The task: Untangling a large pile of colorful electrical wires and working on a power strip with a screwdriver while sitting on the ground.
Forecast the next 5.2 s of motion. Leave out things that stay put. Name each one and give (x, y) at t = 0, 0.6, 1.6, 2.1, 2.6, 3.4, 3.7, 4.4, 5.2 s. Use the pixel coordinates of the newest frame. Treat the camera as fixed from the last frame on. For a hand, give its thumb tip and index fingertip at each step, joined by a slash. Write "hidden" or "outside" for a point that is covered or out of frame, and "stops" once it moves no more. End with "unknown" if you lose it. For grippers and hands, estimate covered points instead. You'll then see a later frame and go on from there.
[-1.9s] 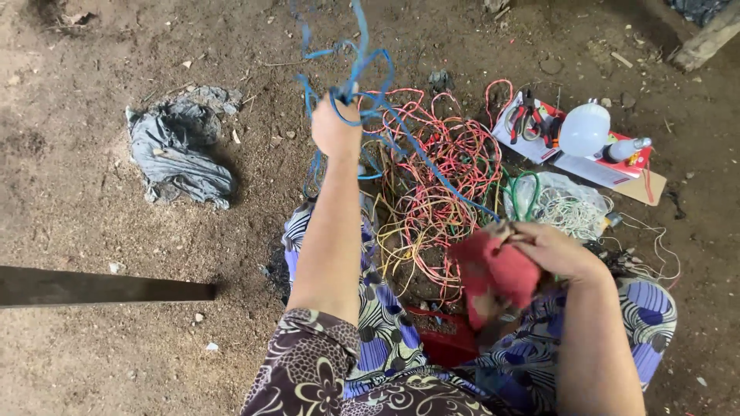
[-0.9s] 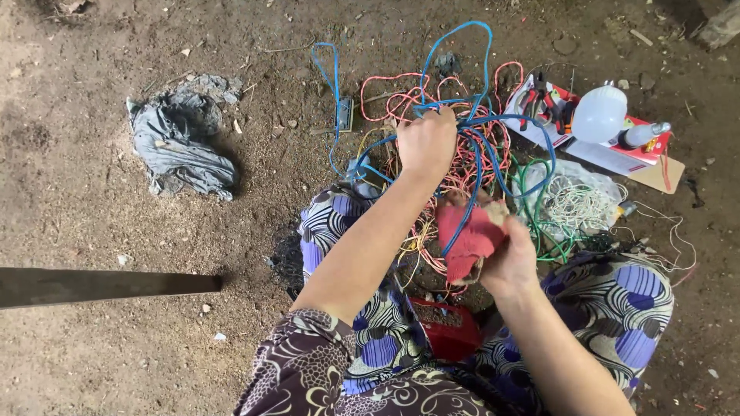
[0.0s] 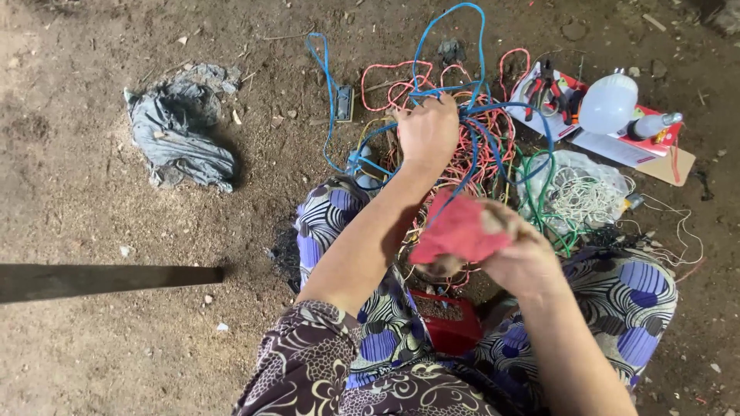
blue electrical cable: (465, 110) (463, 114) (406, 119) (475, 147) (450, 143) (416, 106) (415, 116) (233, 92) (59, 3)
red cloth rag: (460, 233) (422, 226) (527, 205) (450, 245) (461, 243) (503, 168) (480, 180) (509, 204) outside
beige power strip: (343, 103) (343, 103) (343, 103) (343, 103) (343, 103) (343, 103) (343, 103) (343, 103) (329, 167)
left hand: (438, 100)/(441, 106) (433, 105)/(436, 107) (437, 102)/(429, 126) (480, 168)/(469, 158) (460, 110)/(451, 128) (399, 82)/(411, 85) (388, 90)/(404, 95) (181, 83)/(191, 76) outside
right hand: (500, 237)/(489, 205) (442, 218)/(429, 214) (553, 172)/(548, 172) (447, 219)/(446, 221) (465, 229)/(479, 226) (544, 163)/(519, 147) (467, 193)/(469, 175) (512, 214)/(521, 201) outside

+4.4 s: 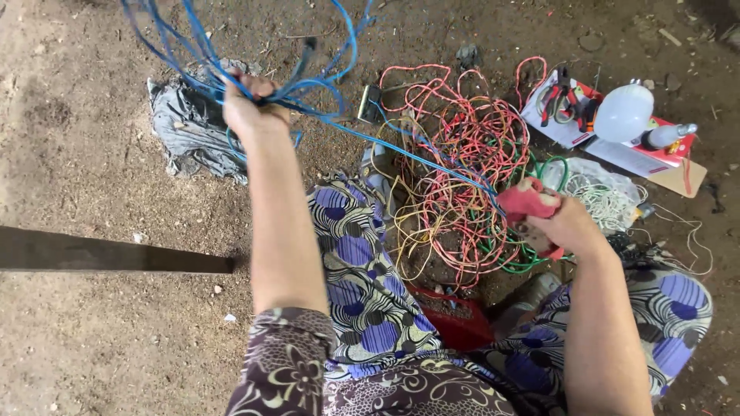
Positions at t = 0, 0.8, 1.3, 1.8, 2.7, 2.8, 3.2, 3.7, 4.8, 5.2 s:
blue electrical cable: (268, 90) (96, 4) (256, 92) (339, 33) outside (38, 14) (537, 105) (536, 156) (359, 83) (432, 141)
red cloth rag: (528, 210) outside outside outside (519, 229) (520, 229) (522, 218) (522, 216) (554, 213) (574, 209)
beige power strip: (370, 104) (370, 147) (408, 176) (460, 227) (479, 261) stops
left hand: (220, 80)/(230, 73) outside (284, 6)/(278, 15) outside outside outside (481, 130)/(471, 118) (510, 170)/(508, 161) (344, 62)/(332, 73) (517, 164)/(499, 138)
right hand: (532, 221)/(541, 208) outside unknown

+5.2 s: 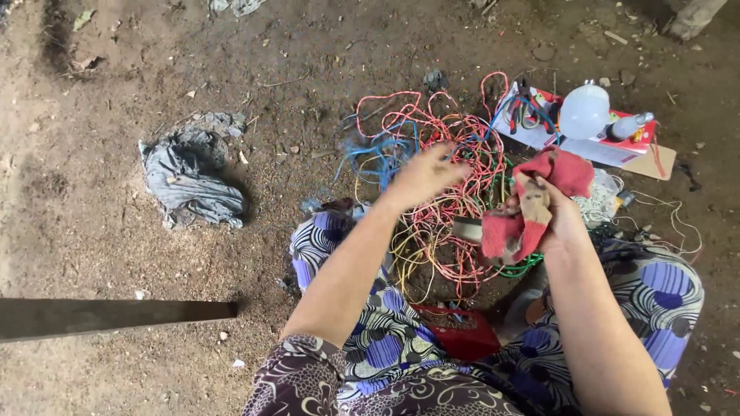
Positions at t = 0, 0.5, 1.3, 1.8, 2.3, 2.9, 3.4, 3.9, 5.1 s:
red cloth rag: (534, 202) (545, 215) (488, 188) (530, 191) (514, 210) (480, 228) (482, 199) (502, 187) (475, 212)
beige power strip: (467, 230) (484, 245) (466, 198) (482, 189) (489, 201) (451, 175) (466, 174) (473, 222) (462, 183)
left hand: (469, 170)/(454, 148) (484, 201)/(491, 231) (477, 198)/(482, 188) (481, 211)/(474, 176) (495, 226)/(485, 192) (446, 152)/(449, 158) (459, 162)/(464, 166) (478, 178)/(473, 191) (443, 142)/(468, 176)
right hand: (539, 180)/(524, 178) (540, 198)/(542, 182) (499, 204)/(490, 179) (552, 178)/(546, 178) (521, 191)/(532, 183) (485, 212)/(482, 201) (462, 213)/(461, 196) (496, 187)/(498, 178) (470, 214)/(471, 203)

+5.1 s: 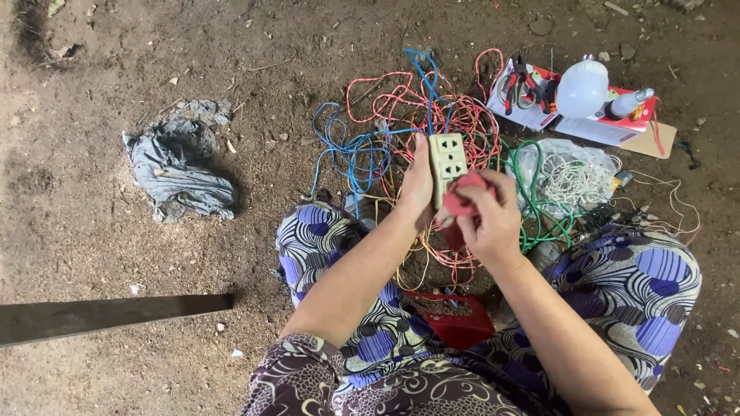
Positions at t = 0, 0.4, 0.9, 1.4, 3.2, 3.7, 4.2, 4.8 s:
red cloth rag: (464, 199) (493, 186) (461, 229) (538, 179) (523, 217) stops
beige power strip: (449, 169) (470, 209) (360, 136) (321, 182) hidden hidden (265, 264) (310, 231)
orange and black screwdriver: (550, 90) (550, 90) (550, 90) (550, 90) (535, 82) (540, 76) (507, 54) (402, 219)
left hand: (428, 125)/(456, 159) (459, 169)/(472, 205) (309, 111)/(353, 101) (285, 151)/(337, 144) unknown
right hand: (458, 201)/(459, 189) (497, 170)/(497, 158) (458, 202)/(449, 193) (572, 170)/(575, 175) (527, 107)/(529, 112) (532, 104)/(537, 108) (494, 87)/(494, 76) (423, 193)/(430, 111)

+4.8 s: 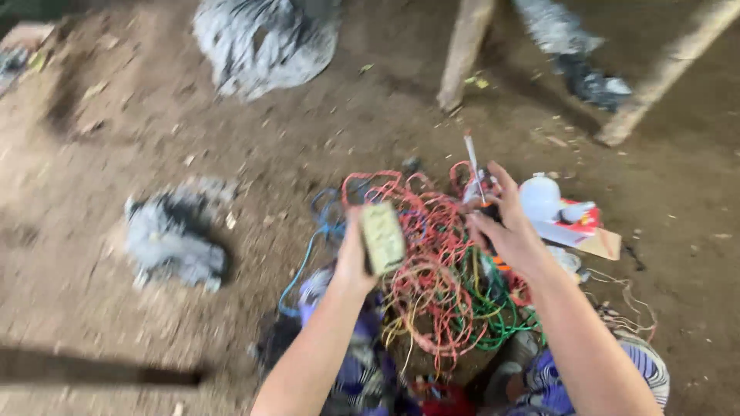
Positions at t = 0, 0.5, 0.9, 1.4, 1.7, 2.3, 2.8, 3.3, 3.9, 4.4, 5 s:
beige power strip: (383, 237) (445, 206) (453, 206) (452, 212) (450, 210) (450, 211) (445, 213) (447, 214) (446, 199) (443, 194) (448, 201)
orange and black screwdriver: (486, 206) (518, 217) (518, 224) (517, 218) (511, 222) (512, 218) (506, 223) (509, 224) (513, 224) (508, 224) (493, 234)
left hand: (353, 210)/(381, 210) (423, 171)/(460, 184) (435, 173)/(460, 186) (454, 185)/(454, 197) (452, 184)/(452, 197) (454, 187)/(452, 205) (451, 184)/(455, 208) (450, 186)/(453, 212) (430, 169)/(446, 187) (421, 161)/(450, 173) (440, 172)/(448, 187)
right hand: (477, 222)/(492, 167) (527, 247)/(522, 220) (529, 255)/(534, 228) (533, 236)/(529, 220) (525, 241)/(523, 226) (521, 231)/(528, 220) (511, 236)/(521, 226) (513, 239)/(522, 228) (527, 241)/(524, 248) (516, 244)/(522, 226) (502, 248)/(501, 250)

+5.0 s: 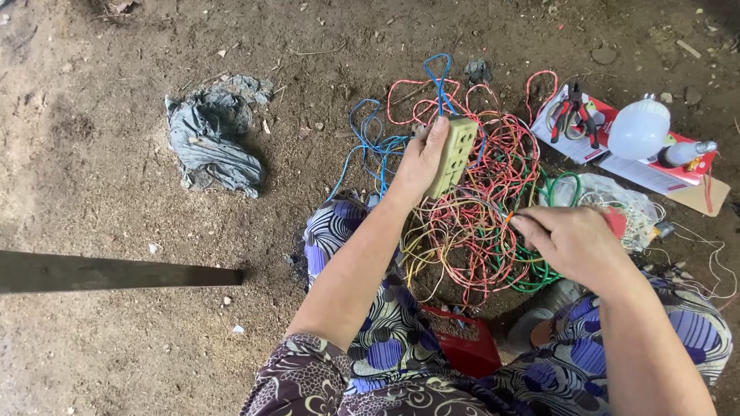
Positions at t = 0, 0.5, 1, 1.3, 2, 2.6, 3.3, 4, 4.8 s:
orange and black screwdriver: (511, 217) (512, 210) (534, 198) (531, 195) (524, 199) (521, 205) (518, 200) (523, 204) (523, 192)
left hand: (442, 121)/(453, 136) (446, 120)/(454, 136) (427, 109)/(449, 127) (427, 111)/(455, 132) (450, 125)/(447, 133) (456, 131)/(460, 137) (453, 126)/(446, 136) (453, 121)/(448, 130) (433, 112)/(446, 138)
right hand: (519, 222)/(517, 222) (517, 224)/(526, 203) (545, 212)/(543, 192) (540, 211)/(540, 188) (534, 212)/(534, 188) (525, 216)/(532, 198) (528, 215)/(537, 194) (539, 210)/(533, 205) (539, 204)/(533, 180)

